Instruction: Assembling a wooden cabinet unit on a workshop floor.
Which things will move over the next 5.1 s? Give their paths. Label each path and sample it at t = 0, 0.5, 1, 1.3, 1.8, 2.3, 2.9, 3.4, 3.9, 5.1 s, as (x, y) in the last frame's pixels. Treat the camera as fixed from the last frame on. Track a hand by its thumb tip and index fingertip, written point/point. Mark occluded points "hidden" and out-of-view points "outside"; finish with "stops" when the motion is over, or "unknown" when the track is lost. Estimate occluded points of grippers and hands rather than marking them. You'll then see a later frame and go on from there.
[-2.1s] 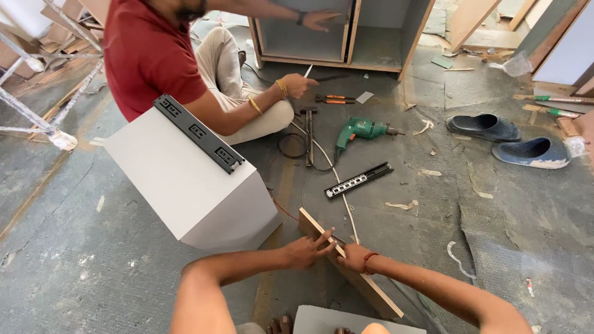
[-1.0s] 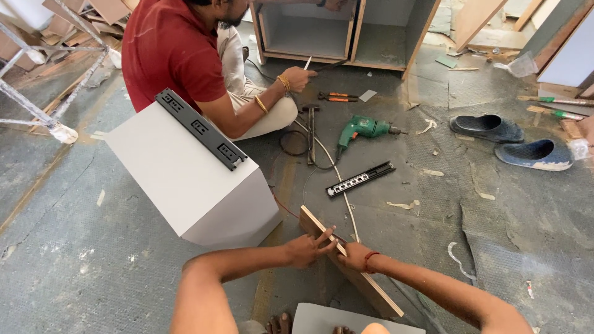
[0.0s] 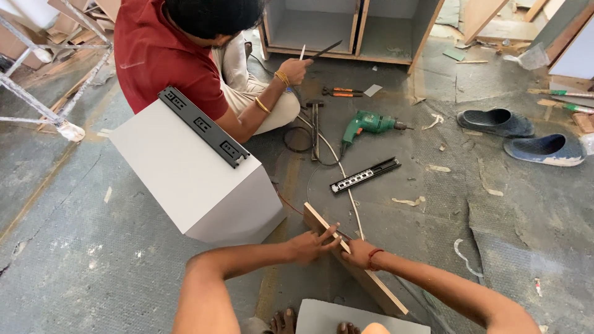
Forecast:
brown wooden panel: (355, 262) (354, 261) (354, 261) (355, 261) (354, 261) (354, 261) (354, 260) (353, 259) (353, 258) (368, 256)
left hand: (317, 256)/(340, 237) (317, 255)/(340, 238) (317, 256)/(340, 238) (319, 253)/(341, 239) (316, 253)/(340, 239) (317, 257)/(340, 237) (315, 254)/(340, 237) (316, 254)/(340, 237) (315, 255)/(339, 237) (311, 242)/(339, 234)
right hand: (343, 255)/(345, 251) (343, 255)/(347, 250) (342, 255)/(344, 251) (344, 255)/(344, 250) (343, 255)/(345, 248) (343, 254)/(349, 249) (343, 254)/(346, 249) (343, 253)/(345, 247) (342, 253)/(346, 248) (363, 255)/(364, 248)

